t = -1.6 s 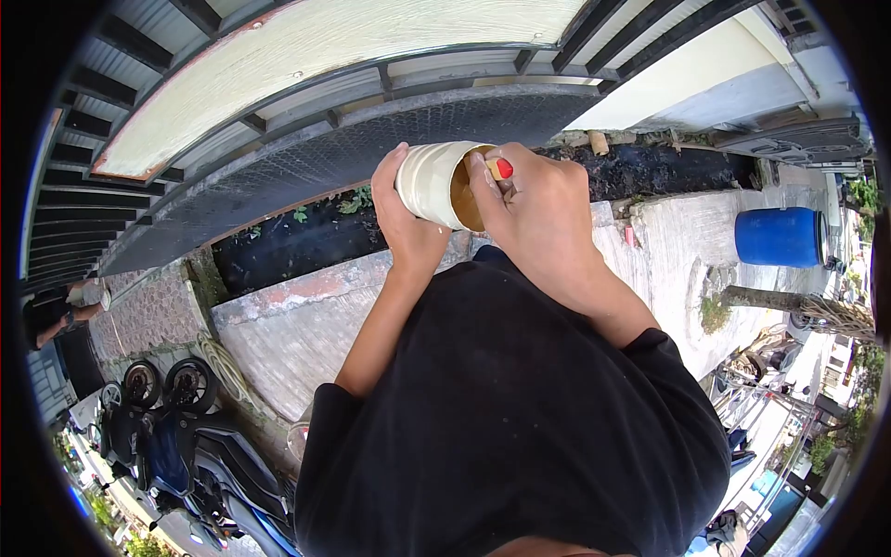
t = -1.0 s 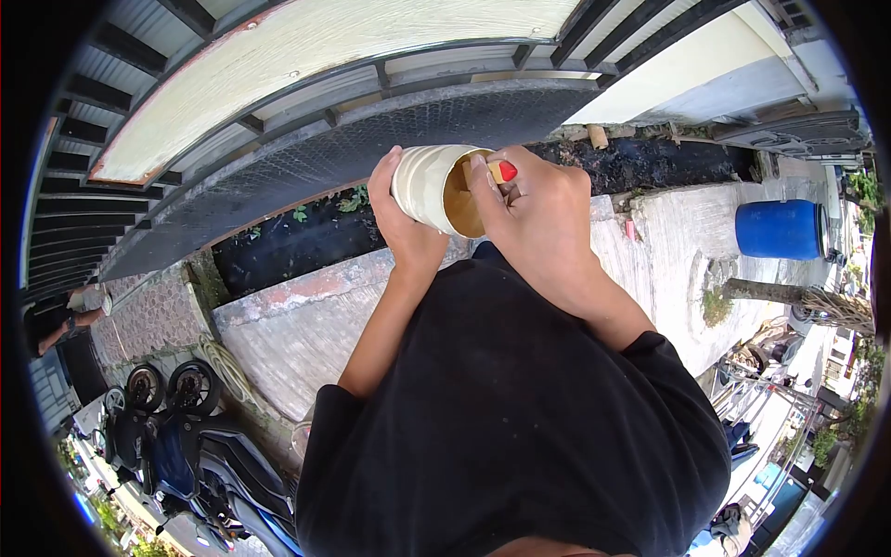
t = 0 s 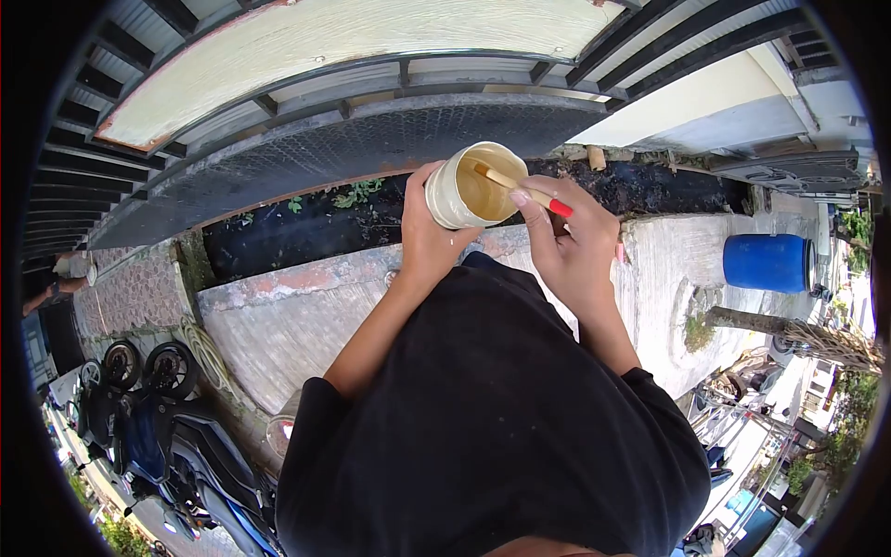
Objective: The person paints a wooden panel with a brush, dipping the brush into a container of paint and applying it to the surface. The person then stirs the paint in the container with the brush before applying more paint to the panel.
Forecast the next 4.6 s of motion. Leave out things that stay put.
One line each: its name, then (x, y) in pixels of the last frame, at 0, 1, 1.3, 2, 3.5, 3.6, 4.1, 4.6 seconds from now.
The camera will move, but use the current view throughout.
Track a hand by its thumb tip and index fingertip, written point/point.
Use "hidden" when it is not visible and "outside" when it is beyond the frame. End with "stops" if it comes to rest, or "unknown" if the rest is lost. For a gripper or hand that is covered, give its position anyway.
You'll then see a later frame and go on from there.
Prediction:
cream plastic paint container: (473, 188) (470, 186) (470, 185) (469, 191) (470, 185) (465, 183) (450, 172) (489, 132)
paintbrush with red-tipped wooden handle: (510, 185) (500, 190) (502, 187) (502, 195) (535, 169) (528, 166) (507, 176) (557, 132)
right hand: (517, 197)/(523, 182) (499, 198)/(505, 183) (501, 195)/(506, 179) (499, 204)/(504, 186) (576, 159)/(560, 170) (577, 162)/(557, 168) (548, 196)/(541, 187) (576, 157)/(568, 120)

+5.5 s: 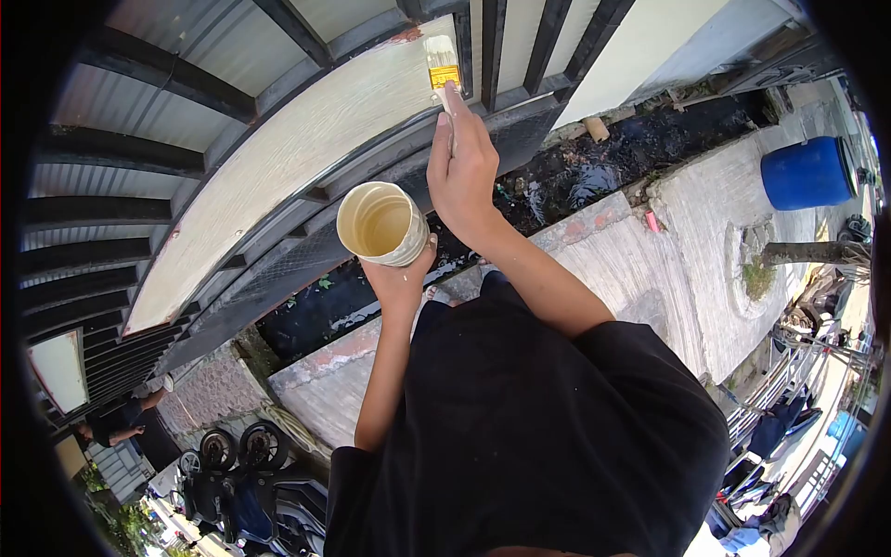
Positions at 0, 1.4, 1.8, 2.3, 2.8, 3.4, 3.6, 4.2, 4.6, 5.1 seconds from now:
cream plastic paint container: (384, 224) (357, 243) (345, 249) (353, 244) (358, 238) (347, 248) (343, 253) (342, 248) (360, 239) (369, 234)
paintbrush with red-tipped wooden handle: (445, 84) (416, 86) (425, 84) (452, 78) (424, 75) (418, 75) (444, 80) (419, 77) (438, 78) (424, 75)
left hand: (436, 240)/(398, 217) (408, 257)/(377, 236) (395, 257)/(360, 239) (404, 257)/(367, 236) (410, 258)/(373, 229) (396, 267)/(364, 237) (391, 273)/(360, 242) (386, 267)/(357, 239) (400, 265)/(374, 235) (409, 262)/(379, 232)
right hand: (443, 123)/(450, 89) (415, 116)/(427, 87) (419, 115)/(428, 90) (449, 102)/(469, 75) (416, 95)/(433, 72) (414, 102)/(421, 93) (435, 101)/(434, 102) (406, 105)/(407, 108) (427, 95)/(431, 91) (416, 94)/(424, 81)

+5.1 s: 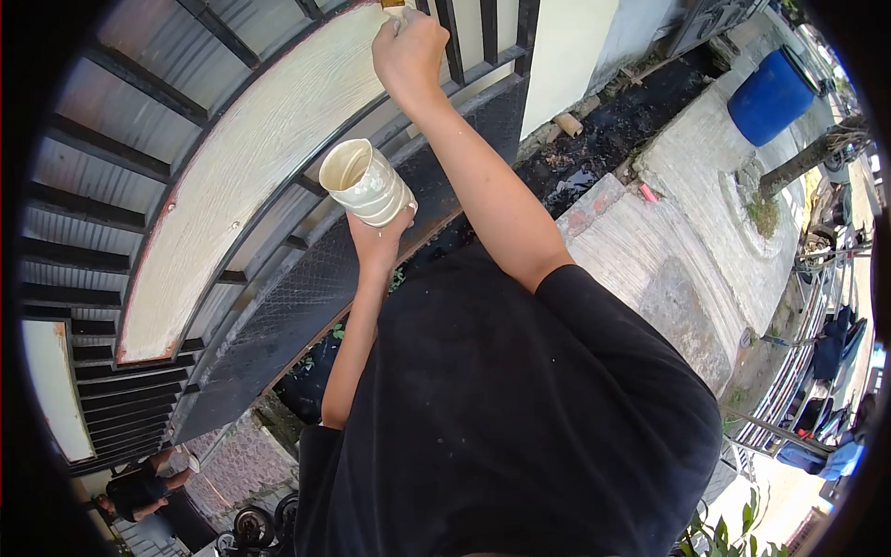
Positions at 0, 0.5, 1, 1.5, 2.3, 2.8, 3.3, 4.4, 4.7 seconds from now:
paintbrush with red-tipped wooden handle: (395, 10) (381, 26) (405, 10) (404, 20) (383, 20) (384, 16) (378, 7) (381, 29) (392, 20)
left hand: (412, 202)/(376, 184) (415, 200)/(378, 179) (414, 198)/(373, 178) (416, 196)/(374, 180) (416, 189)/(374, 176) (411, 190)/(375, 172) (408, 190)/(372, 174) (401, 189)/(362, 172) (404, 192)/(362, 174)
right hand: (392, 21)/(397, 19) (383, 38)/(388, 30) (411, 29)/(418, 7) (413, 36)/(420, 18) (382, 30)/(393, 17) (390, 35)/(392, 19) (391, 32)/(386, 10) (388, 42)/(388, 44) (394, 26)/(399, 29)

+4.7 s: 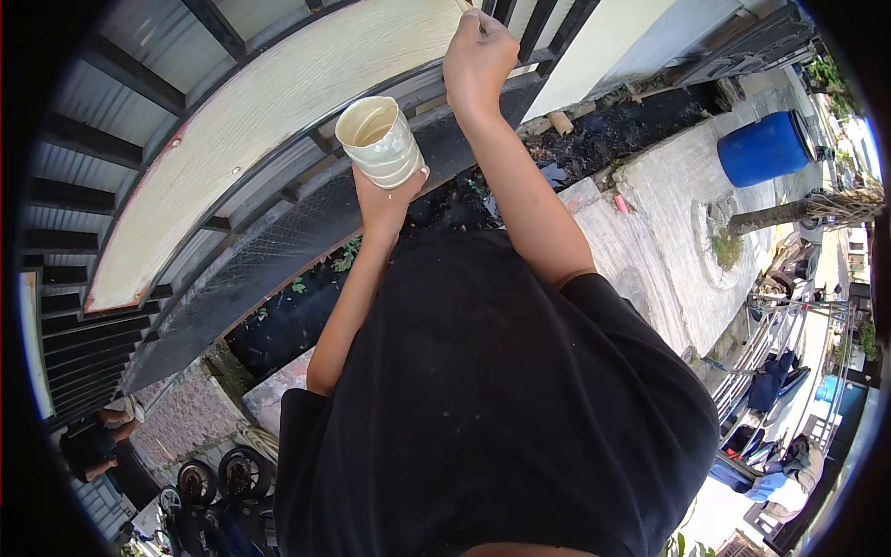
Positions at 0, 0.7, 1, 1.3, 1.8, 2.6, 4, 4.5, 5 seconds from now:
cream plastic paint container: (379, 142) (371, 148) (371, 150) (371, 151) (367, 152) (362, 154) (343, 170) stops
paintbrush with red-tipped wooden handle: (466, 7) (482, 23) (443, 26) (486, 25) (430, 36) (448, 33) (359, 47) (379, 48) (398, 49)
left hand: (427, 172)/(384, 144) (419, 181)/(380, 153) (417, 181)/(383, 154) (419, 183)/(380, 155) (416, 183)/(376, 155) (406, 182)/(371, 158) (399, 190)/(355, 168) (400, 195)/(357, 174) (397, 196)/(352, 176)
right hand: (470, 15)/(468, 16) (475, 9)/(482, 1) (434, 17)/(441, 7) (478, 12)/(480, 1) (422, 30)/(432, 18) (439, 24)/(431, 31) (360, 55)/(358, 61) (400, 28)/(390, 45) (381, 44)/(370, 56)

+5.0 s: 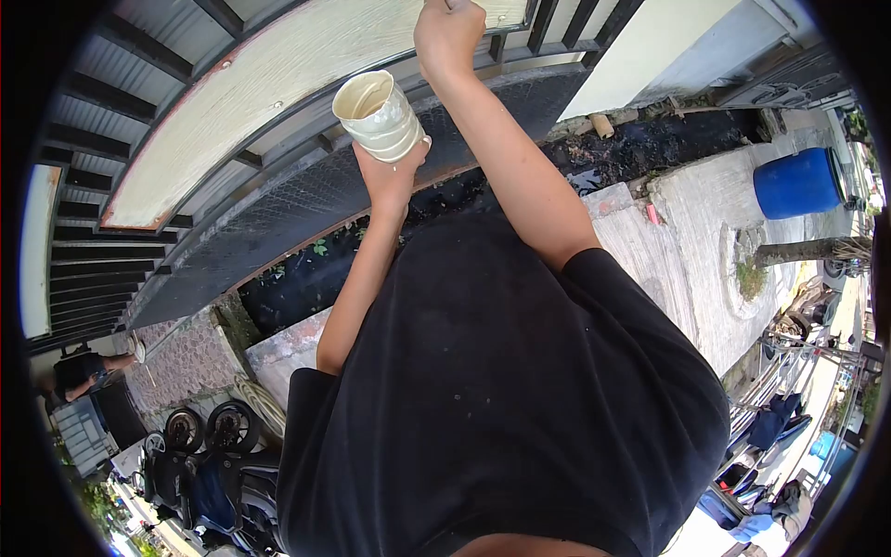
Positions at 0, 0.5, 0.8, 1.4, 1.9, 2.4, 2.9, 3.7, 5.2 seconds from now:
cream plastic paint container: (379, 116) (363, 125) (364, 124) (351, 126) (349, 125) (315, 145) (335, 141) (363, 169) (279, 184)
paintbrush with red-tipped wooden handle: (448, 4) (405, 11) outside (341, 20) outside (317, 28) outside outside (334, 14)
left hand: (430, 140)/(390, 118) (415, 145)/(372, 132) (409, 144)/(375, 128) (405, 142)/(359, 128) (398, 141)/(356, 129) (367, 148)/(321, 145) (383, 145)/(331, 140) (417, 165)/(359, 162) (318, 201)/(281, 180)
right hand: outside/(422, 8) (384, 10)/(384, 8) outside (354, 28)/(358, 17) outside (320, 48)/(328, 39) outside outside (331, 36)/(333, 35)

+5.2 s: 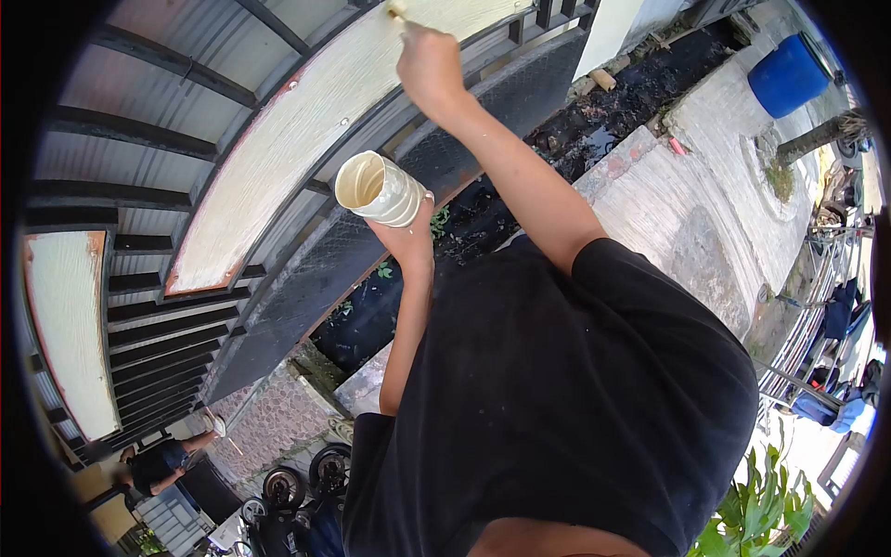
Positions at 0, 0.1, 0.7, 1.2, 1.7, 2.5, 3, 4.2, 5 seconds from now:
paintbrush with red-tipped wooden handle: (401, 19) (355, 55) (338, 71) (327, 81) (402, 17) (390, 35) (401, 30) (356, 56) (432, 17)
right hand: (404, 39)/(404, 39) (370, 73)/(363, 69) (358, 94)/(348, 83) (350, 98)/(339, 82) (411, 39)/(403, 28) (409, 41)/(403, 38) (407, 38)/(401, 37) (377, 59)/(369, 69) (428, 25)/(422, 30)

